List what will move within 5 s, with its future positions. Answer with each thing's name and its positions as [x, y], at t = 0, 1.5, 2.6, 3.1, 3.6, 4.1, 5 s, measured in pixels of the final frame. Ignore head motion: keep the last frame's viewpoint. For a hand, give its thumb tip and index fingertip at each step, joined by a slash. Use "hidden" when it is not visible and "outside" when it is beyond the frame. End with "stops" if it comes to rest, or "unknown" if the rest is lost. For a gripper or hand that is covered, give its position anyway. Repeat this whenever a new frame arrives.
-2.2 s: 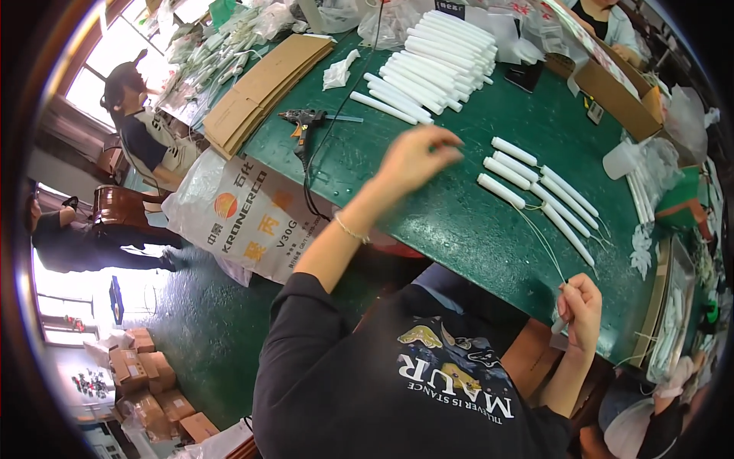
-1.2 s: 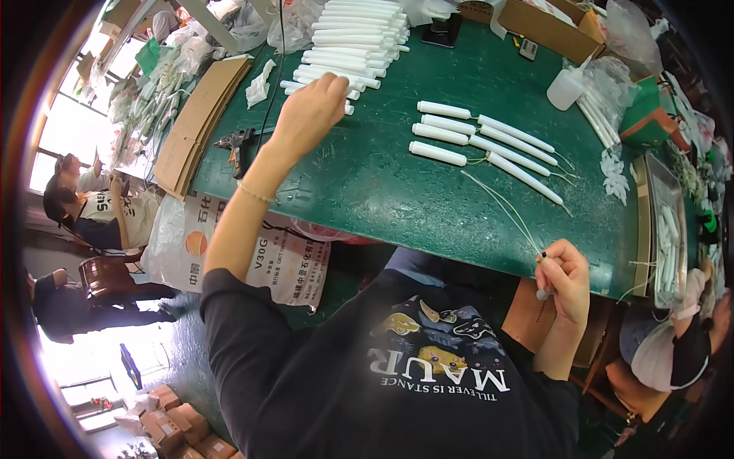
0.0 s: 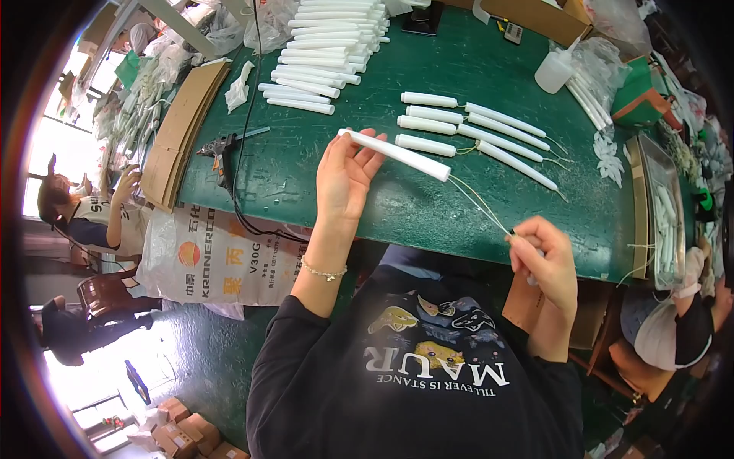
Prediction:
short white tube with wires: [533, 277] [479, 273] hidden [436, 160] [449, 165] [438, 137] [439, 137]
long white tapered tube: [396, 154] [417, 171] hidden [507, 181] [518, 189] [503, 151] [510, 154]
wired pair of white tubes: [491, 151] [491, 151] [491, 151] [491, 151] [491, 151] [481, 135] [488, 136]
left hand: [345, 132]/[355, 130] [342, 117]/[366, 97] [506, 35]/[513, 15] [566, 210]/[567, 206] [442, 168]/[443, 116] [425, 144]/[418, 101] [420, 147]/[420, 96]
right hand: [516, 236]/[515, 240] [463, 228]/[459, 229] [488, 232]/[482, 209] [538, 256]/[530, 247] [545, 204]/[557, 181] [529, 165]/[533, 150] [675, 224]/[676, 224]

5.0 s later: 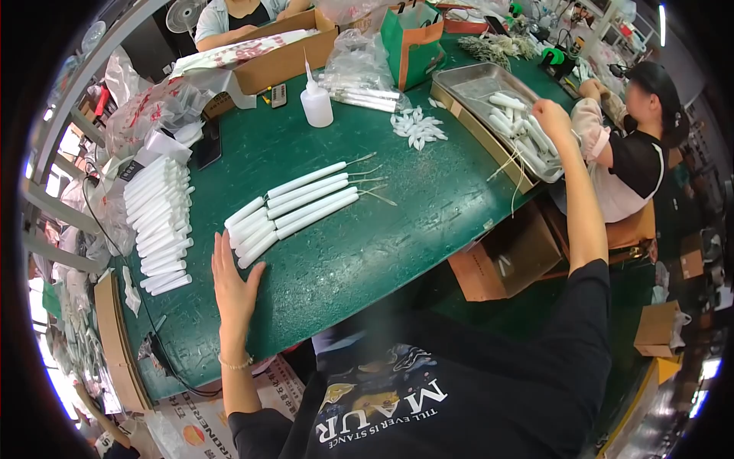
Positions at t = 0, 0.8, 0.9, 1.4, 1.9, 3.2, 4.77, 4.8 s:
short white tube with wires: hidden [519, 49] [499, 96] [396, 229] hidden [396, 297] [351, 313] [349, 314]
long white tapered tube: hidden hidden hidden hidden hidden [158, 303] [228, 309] [227, 309]
left hand: [255, 268]/[224, 235] [322, 293]/[329, 282] [369, 289]/[382, 273] [342, 272]/[353, 258] [341, 278]/[335, 273] [246, 290]/[263, 278] [254, 299]/[245, 278] [255, 299]/[246, 278]
right hand: [528, 107]/[531, 106] [527, 87]/[521, 76] [489, 139]/[478, 124] [390, 266]/[373, 260] [356, 295]/[353, 261] [380, 271]/[369, 266] [383, 262]/[369, 264] [381, 263]/[367, 265]

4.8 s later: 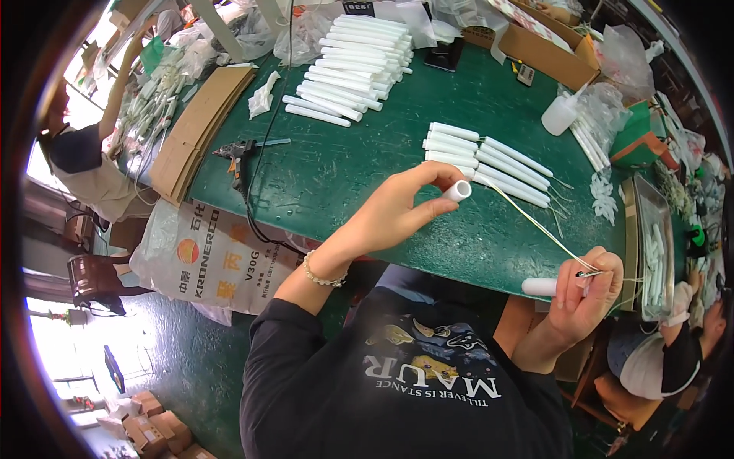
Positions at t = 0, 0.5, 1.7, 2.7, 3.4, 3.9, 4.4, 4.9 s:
long white tapered tube: [454, 194] [430, 218] [455, 249] [455, 237] [452, 238] [455, 241] [452, 242] [448, 237]
left hand: [452, 206]/[459, 183] [444, 212]/[453, 191] [474, 242]/[477, 240] [468, 240]/[468, 234] [472, 245]/[470, 239] [473, 254]/[471, 242] [472, 249]/[472, 238] [483, 245]/[484, 228]
right hand: [609, 274]/[595, 266] [614, 276]/[602, 269] [516, 230]/[510, 224] [506, 236]/[497, 226] [506, 237]/[500, 228] [503, 235]/[495, 228] [487, 237]/[480, 222] [501, 239]/[504, 219]

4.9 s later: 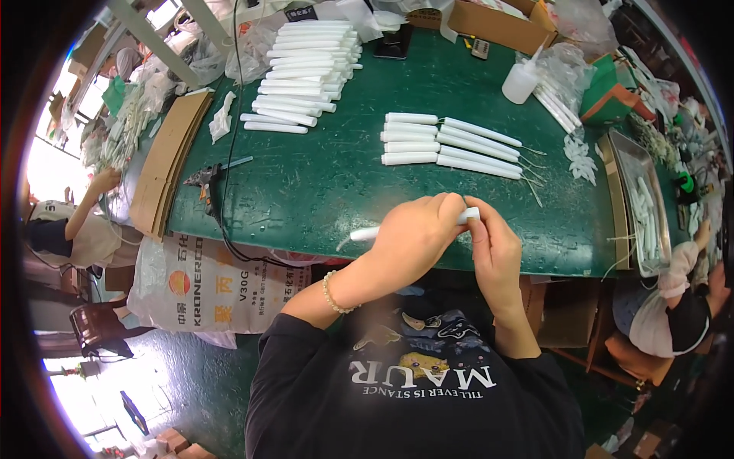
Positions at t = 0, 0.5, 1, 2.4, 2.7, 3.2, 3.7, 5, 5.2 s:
short white tube with wires: hidden [493, 260] [406, 202] [397, 164] [408, 165] stops
long white tapered tube: [415, 226] [449, 183] hidden [486, 173] stops
short white tube with wires: hidden hidden hidden [643, 190] [692, 158] [508, 203] [529, 247] [517, 286] [515, 289]
left hand: [456, 227]/[453, 211] [395, 164]/[417, 150] [525, 128]/[526, 127] [431, 201]/[452, 192] [451, 232]/[471, 218] [510, 226]/[515, 222] [481, 224]/[483, 219] [407, 180]/[432, 183] [403, 181]/[427, 184]
right hand: [472, 219]/[474, 197] [509, 195]/[495, 205] [476, 215]/[464, 192] [646, 198]/[652, 203] [691, 184]/[688, 180] [530, 228]/[516, 211] [514, 249]/[500, 243] [528, 248]/[524, 240] [524, 250]/[518, 243]

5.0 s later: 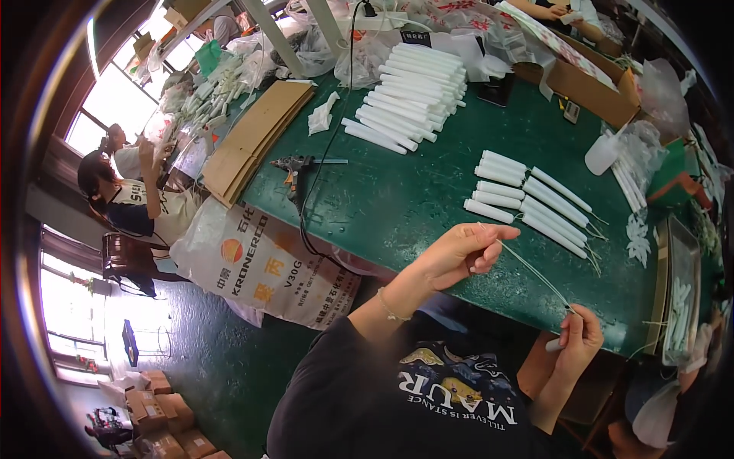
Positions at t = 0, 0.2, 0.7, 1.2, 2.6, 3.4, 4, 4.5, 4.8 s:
short white tube with wires: [555, 344] [552, 347] [557, 349] [568, 349] [575, 333] [521, 318] [501, 319] [496, 315] [487, 311]
long white tapered tube: [375, 140] [375, 140] [375, 140] [373, 145] [464, 225] [496, 221] [491, 219] [490, 222] [497, 222]
left hand: [494, 225]/[512, 233] [489, 225]/[507, 233] [451, 207]/[456, 196] [384, 147]/[389, 142] [442, 200]/[436, 189] [466, 195]/[462, 177] [454, 189]/[464, 162] [442, 177]/[451, 151] [458, 160]/[479, 147]
right hand: [574, 313]/[573, 305] [570, 313]/[566, 305] [570, 312]/[566, 304] [576, 316]/[573, 306] [599, 337]/[591, 327] [546, 275]/[540, 267] [530, 271]/[522, 264] [523, 270]/[512, 258] [496, 275]/[489, 256]

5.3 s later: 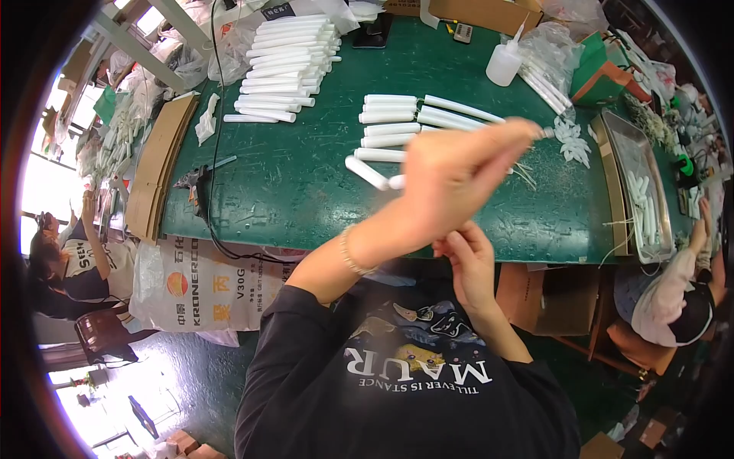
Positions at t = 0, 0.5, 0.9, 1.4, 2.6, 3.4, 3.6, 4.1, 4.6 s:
short white tube with wires: [367, 173] [391, 172] [390, 172] hidden [387, 162] stops
long white tapered tube: [400, 181] [442, 164] hidden hidden hidden hidden hidden hidden hidden
short white tube with wires: hidden hidden [644, 191] [675, 160] [497, 229] [475, 273] [468, 284] [473, 279] [480, 274]
left hand: [509, 145]/[528, 131] [519, 185]/[531, 180] [460, 181]/[485, 172] [424, 169]/[448, 166] [462, 220]/[469, 214] [466, 234]/[474, 227] [464, 239]/[475, 232] [409, 180]/[424, 177] [366, 163]/[393, 161]
right hand: [453, 232]/[445, 220] [606, 241]/[600, 235] [632, 192]/[637, 207] [673, 176]/[669, 183] [491, 245]/[476, 243] [467, 242]/[459, 226] [466, 243]/[456, 232] [490, 236]/[490, 230] [484, 235]/[483, 237]

